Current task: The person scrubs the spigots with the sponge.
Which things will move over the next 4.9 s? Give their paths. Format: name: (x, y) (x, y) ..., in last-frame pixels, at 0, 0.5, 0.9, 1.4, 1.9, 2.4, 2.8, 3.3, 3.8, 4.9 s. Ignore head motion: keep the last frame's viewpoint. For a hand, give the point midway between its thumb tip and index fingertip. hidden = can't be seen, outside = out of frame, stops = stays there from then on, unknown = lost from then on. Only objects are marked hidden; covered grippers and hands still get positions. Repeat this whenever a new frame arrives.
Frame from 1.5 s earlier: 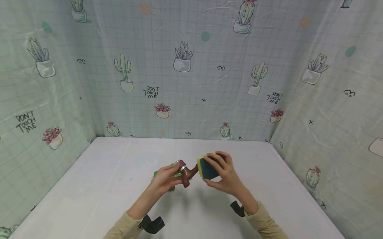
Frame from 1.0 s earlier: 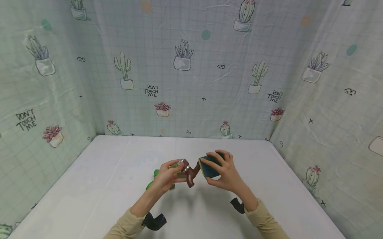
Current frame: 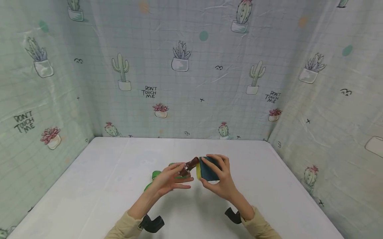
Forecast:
brown spigot: (189, 166) (190, 173) (192, 178) (189, 171) (190, 170) (185, 166) (184, 171) (187, 173) (182, 165) (186, 172)
yellow and dark green sponge: (208, 169) (202, 169) (204, 168) (203, 165) (204, 168) (210, 168) (202, 172) (218, 162) (208, 179) (214, 169)
left hand: (184, 165) (190, 173) (192, 178) (188, 176) (188, 175) (182, 169) (188, 173) (183, 174) (179, 168) (184, 174)
right hand: (200, 170) (195, 173) (195, 173) (196, 167) (195, 169) (201, 170) (191, 179) (209, 163) (200, 179) (207, 170)

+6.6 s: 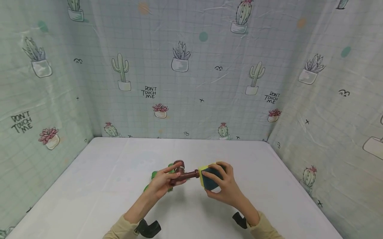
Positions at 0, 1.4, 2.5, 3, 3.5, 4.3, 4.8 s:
brown spigot: (183, 175) (187, 176) (182, 167) (182, 170) (179, 167) (182, 163) (187, 168)
yellow and dark green sponge: (210, 178) (214, 172) (209, 164) (210, 167) (211, 175) (205, 179) (202, 158)
left hand: (179, 169) (183, 174) (181, 165) (181, 167) (178, 164) (178, 160) (188, 166)
right hand: (202, 181) (206, 174) (201, 165) (202, 169) (203, 176) (197, 179) (194, 160)

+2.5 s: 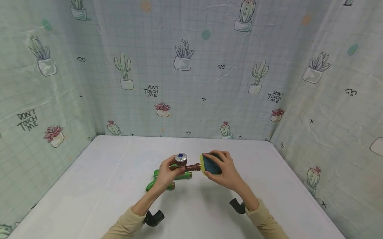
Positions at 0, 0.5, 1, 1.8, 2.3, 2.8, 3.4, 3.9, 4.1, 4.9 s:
yellow and dark green sponge: (211, 164) (213, 167) (213, 175) (207, 179) (204, 158) (199, 175) (199, 163) (202, 173) (203, 167) (207, 167)
left hand: (183, 164) (183, 166) (180, 163) (180, 159) (190, 166) (183, 160) (184, 163) (177, 159) (179, 160) (181, 161)
right hand: (203, 164) (204, 169) (205, 175) (200, 179) (196, 160) (191, 178) (191, 164) (193, 176) (195, 171) (198, 168)

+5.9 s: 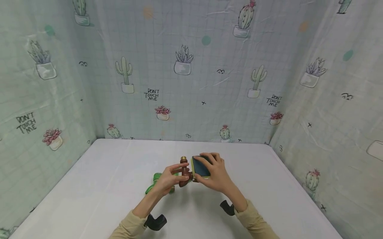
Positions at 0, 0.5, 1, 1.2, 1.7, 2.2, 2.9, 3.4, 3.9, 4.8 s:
yellow and dark green sponge: (202, 166) (200, 180) (201, 166) (199, 168) (200, 182) (200, 173) (207, 164) (202, 168) (208, 164) (209, 165)
left hand: (187, 171) (183, 169) (185, 170) (186, 170) (182, 166) (182, 166) (183, 166) (193, 178) (189, 177) (187, 171)
right hand: (193, 167) (192, 181) (193, 166) (190, 168) (192, 185) (191, 178) (201, 164) (194, 168) (200, 164) (200, 165)

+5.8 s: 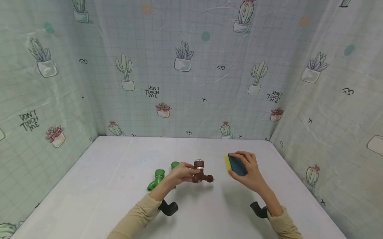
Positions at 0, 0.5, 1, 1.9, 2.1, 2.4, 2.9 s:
left hand: (198, 172) (205, 175) (203, 173) (192, 172) (188, 171) (177, 174) (161, 180)
right hand: (229, 164) (230, 167) (227, 170) stops

